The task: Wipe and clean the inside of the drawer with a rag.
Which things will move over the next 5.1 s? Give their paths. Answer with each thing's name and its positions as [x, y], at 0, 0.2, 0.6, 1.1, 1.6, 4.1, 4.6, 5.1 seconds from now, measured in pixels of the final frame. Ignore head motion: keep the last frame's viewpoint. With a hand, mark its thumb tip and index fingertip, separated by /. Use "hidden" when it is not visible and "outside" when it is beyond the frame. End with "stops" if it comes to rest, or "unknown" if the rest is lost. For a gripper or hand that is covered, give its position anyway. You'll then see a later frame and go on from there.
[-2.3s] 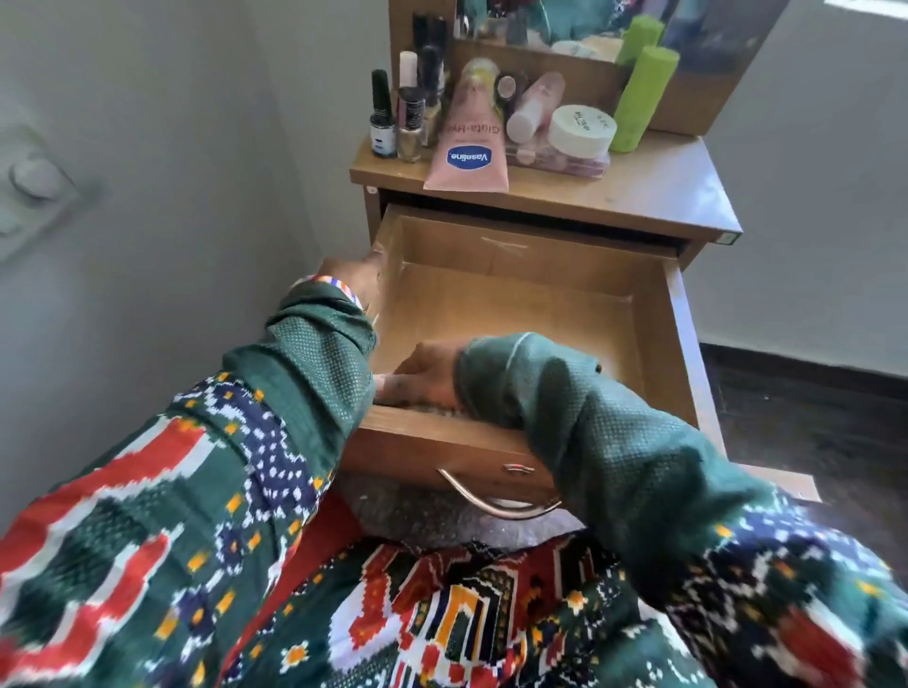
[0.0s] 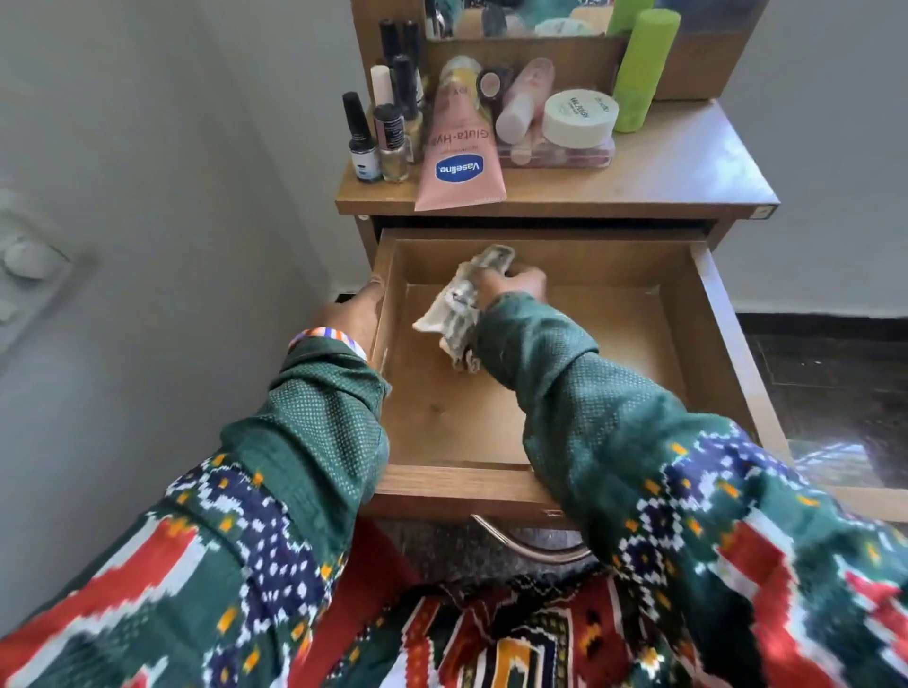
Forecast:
checked cloth rag: [457, 309] [413, 335] [461, 435] [431, 372] [427, 319] hidden [503, 403] [499, 363]
left hand: [388, 267]/[379, 314] [387, 265]/[384, 312] [394, 275]/[385, 317] [389, 273]/[402, 315] [381, 275]/[369, 313] [384, 279]/[364, 325] stops
right hand: [478, 268]/[492, 276] [409, 296]/[417, 279] [425, 441]/[392, 421] [409, 345]/[401, 327] [433, 332]/[409, 318] unknown

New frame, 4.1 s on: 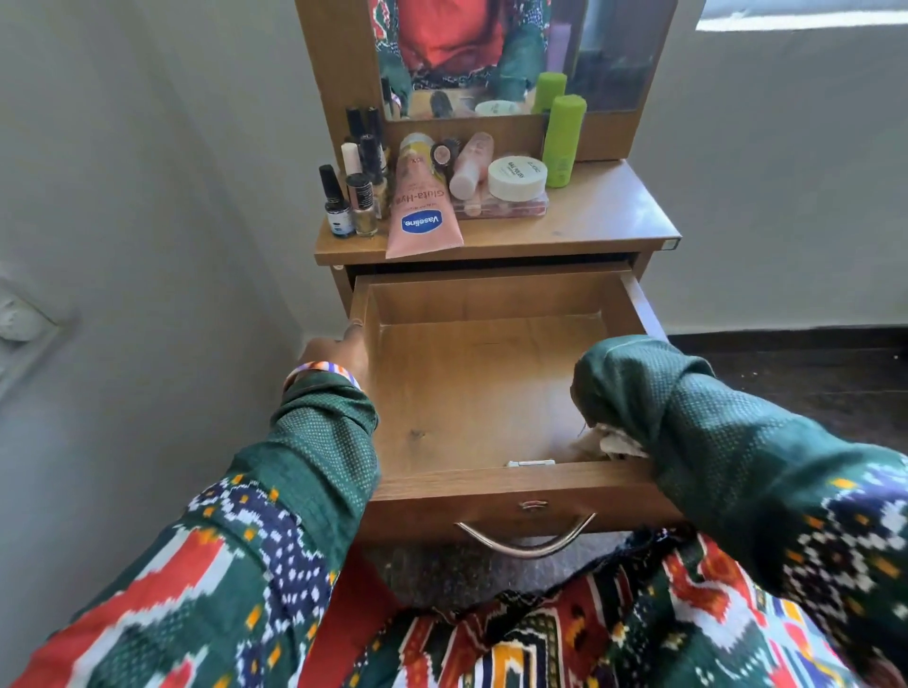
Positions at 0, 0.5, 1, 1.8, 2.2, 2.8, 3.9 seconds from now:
checked cloth rag: hidden [478, 420] [472, 389] [577, 327] [430, 356] [422, 448] [413, 338]

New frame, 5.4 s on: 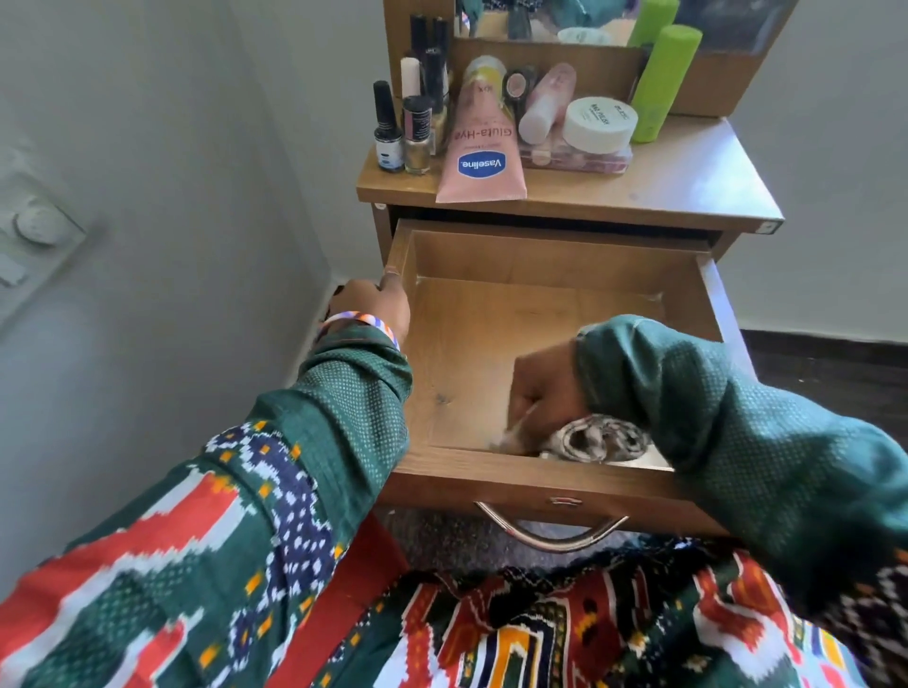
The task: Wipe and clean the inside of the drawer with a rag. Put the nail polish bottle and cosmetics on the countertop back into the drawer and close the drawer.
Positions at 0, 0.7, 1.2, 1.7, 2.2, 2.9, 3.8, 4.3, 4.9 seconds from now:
checked cloth rag: [593, 438] [673, 454] [555, 442] [715, 402] [688, 290] [450, 233] [454, 438] [589, 421] [749, 99]
left hand: [390, 265]/[375, 308] [381, 266]/[369, 310] [379, 265]/[360, 304] [398, 266]/[373, 307] [403, 294]/[396, 325] [355, 291]/[376, 300] [377, 272]/[375, 306] [486, 206]/[492, 199] [581, 114]/[589, 113]
right hand: [494, 457]/[534, 464] [602, 473]/[561, 461] [517, 441]/[481, 444] [677, 395]/[641, 385] [706, 368]/[697, 286] [473, 272]/[466, 222] [413, 434]/[347, 424] [554, 413]/[499, 410] [732, 99]/[729, 80]

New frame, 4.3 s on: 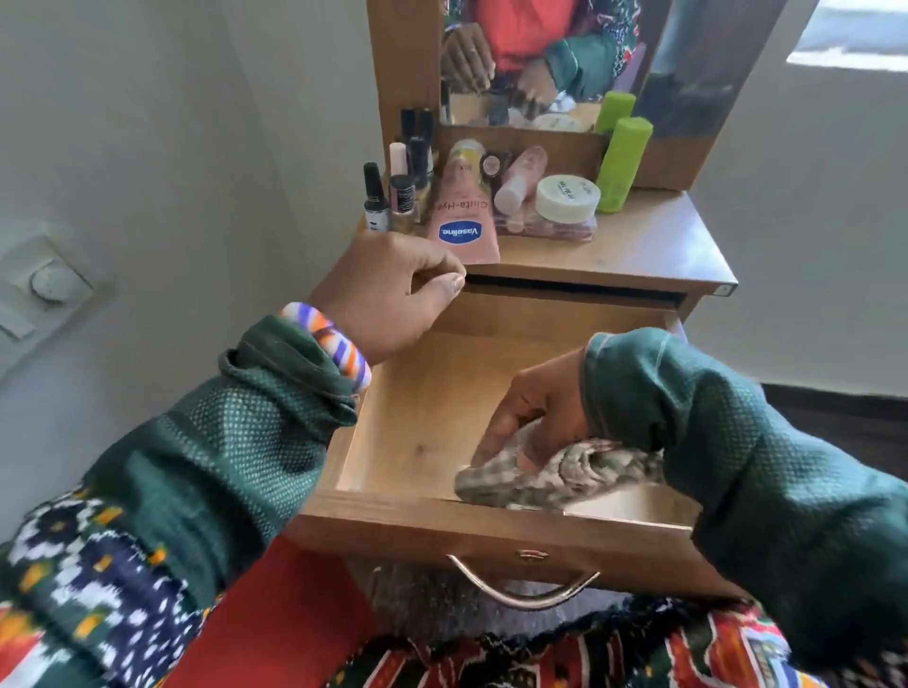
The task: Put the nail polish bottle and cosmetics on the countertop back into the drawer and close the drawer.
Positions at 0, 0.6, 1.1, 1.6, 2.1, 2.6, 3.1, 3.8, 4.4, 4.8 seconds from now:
checked cloth rag: [553, 475] [682, 194] [652, 220] [676, 205] stops
dark nail polish with pale pink cap: [399, 166] [399, 166] [399, 166] [394, 159] [391, 139] [394, 252] hidden hidden [396, 296] [396, 296]
beige nail polish with black cap: [420, 170] [420, 170] [420, 170] [415, 162] [420, 143] [447, 282] [420, 319] [412, 319] [404, 281] [404, 281]
pinkish nail polish with black cap: hidden hidden [408, 140] [408, 140] [408, 140] [408, 140] [408, 140] [408, 140] [411, 162] [413, 180]
pale lilac nail polish with black cap: hidden hidden [426, 142] [426, 142] [426, 142] [426, 142] [426, 142] [426, 142] [433, 165] [438, 185]
left hand: [457, 271]/[464, 265] [539, 195]/[549, 193] [402, 72]/[407, 75] [406, 124]/[400, 124] [391, 112]/[388, 94] [407, 218]/[402, 209] [394, 282]/[406, 284] [394, 281]/[400, 280] [399, 122]/[393, 119] [398, 130]/[389, 123]
right hand: [523, 466]/[471, 462] [681, 180]/[678, 164] [648, 157]/[666, 157] [424, 133]/[418, 115] [435, 101]/[429, 91] [447, 242]/[442, 234] [439, 302]/[428, 289] [428, 302]/[421, 291] [423, 128]/[411, 124] [418, 136]/[409, 130]

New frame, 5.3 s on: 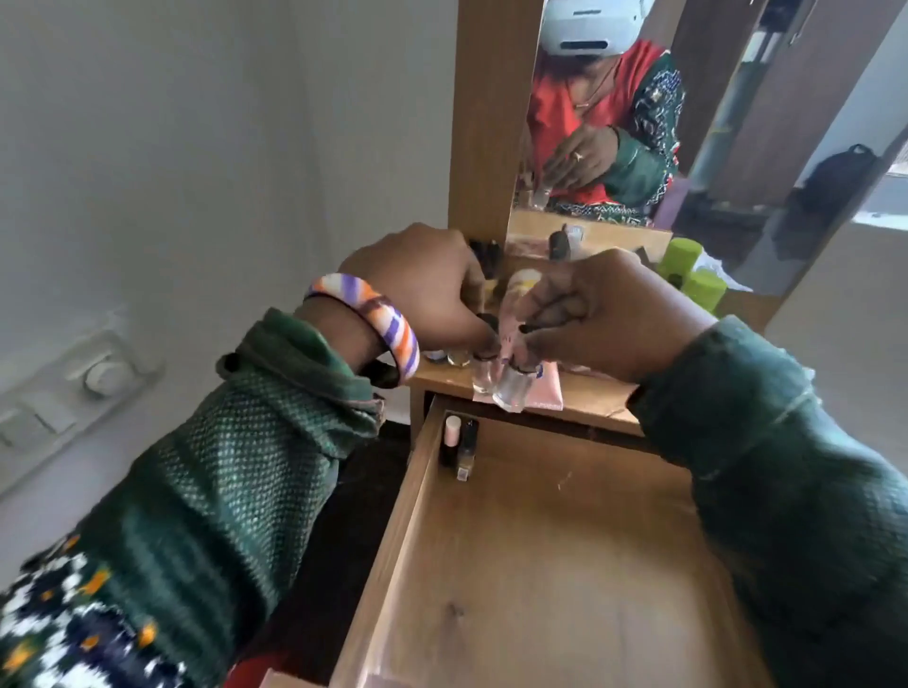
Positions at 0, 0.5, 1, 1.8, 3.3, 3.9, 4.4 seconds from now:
pinkish nail polish with black cap: [484, 369] hidden hidden [439, 475] stops
pale lilac nail polish with black cap: [515, 380] [472, 490] [462, 491] [462, 484] stops
green nail polish with black cap: hidden [469, 281] [469, 281] [467, 281] [438, 517] [430, 527] [431, 511]
orange nail polish with black cap: hidden [487, 283] [487, 283] [486, 282] [478, 534] [451, 523] [454, 519]
left hand: [504, 342]/[475, 333] [447, 461]/[452, 450] [436, 442]/[446, 437] [470, 238]/[479, 222] [449, 490]/[459, 466] [434, 466]/[458, 439] [431, 412]/[434, 389]
right hand: [506, 363]/[511, 338] [470, 488]/[469, 466] [464, 484]/[456, 470] [508, 258]/[489, 247] [483, 507]/[467, 494] [460, 494]/[451, 488] [471, 430]/[470, 428]

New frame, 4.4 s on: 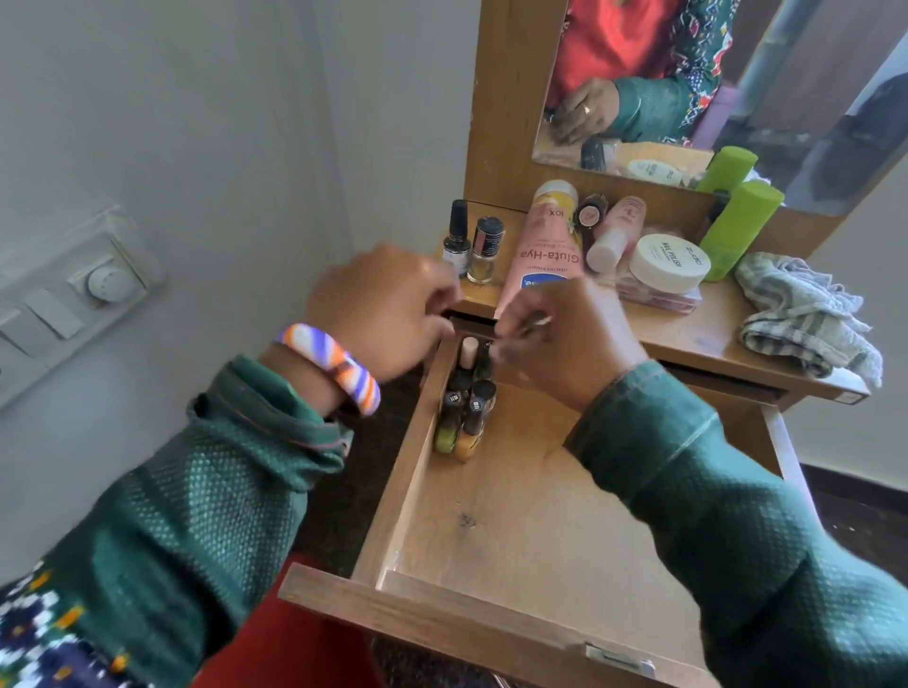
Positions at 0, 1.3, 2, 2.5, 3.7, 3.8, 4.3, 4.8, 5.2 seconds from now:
clear nail polish with wide patterned cap: [485, 250] [440, 457] stops
white-labelled nail polish bottle: [455, 244] [455, 244] [455, 244] [463, 223] [592, 423] [610, 473] [645, 516] [642, 558] [645, 565]
black cosmetic stick tube: [590, 214] [590, 214] [590, 214] hidden [713, 378] [710, 430] [727, 510] [770, 618] [768, 630]
left hand: [453, 320]/[456, 298] [413, 405]/[416, 373] [454, 333]/[460, 304] [485, 224]/[480, 190] [621, 379]/[620, 370] [644, 427]/[635, 420] [645, 472]/[653, 474] [658, 517]/[665, 514] [664, 534]/[673, 527]
right hand: [495, 341]/[495, 336] [442, 452]/[427, 441] [493, 379]/[484, 365] [574, 211]/[568, 192] [751, 319]/[737, 349] [737, 360]/[737, 400] [743, 451]/[731, 471] [766, 599]/[742, 559] [768, 627]/[740, 550]

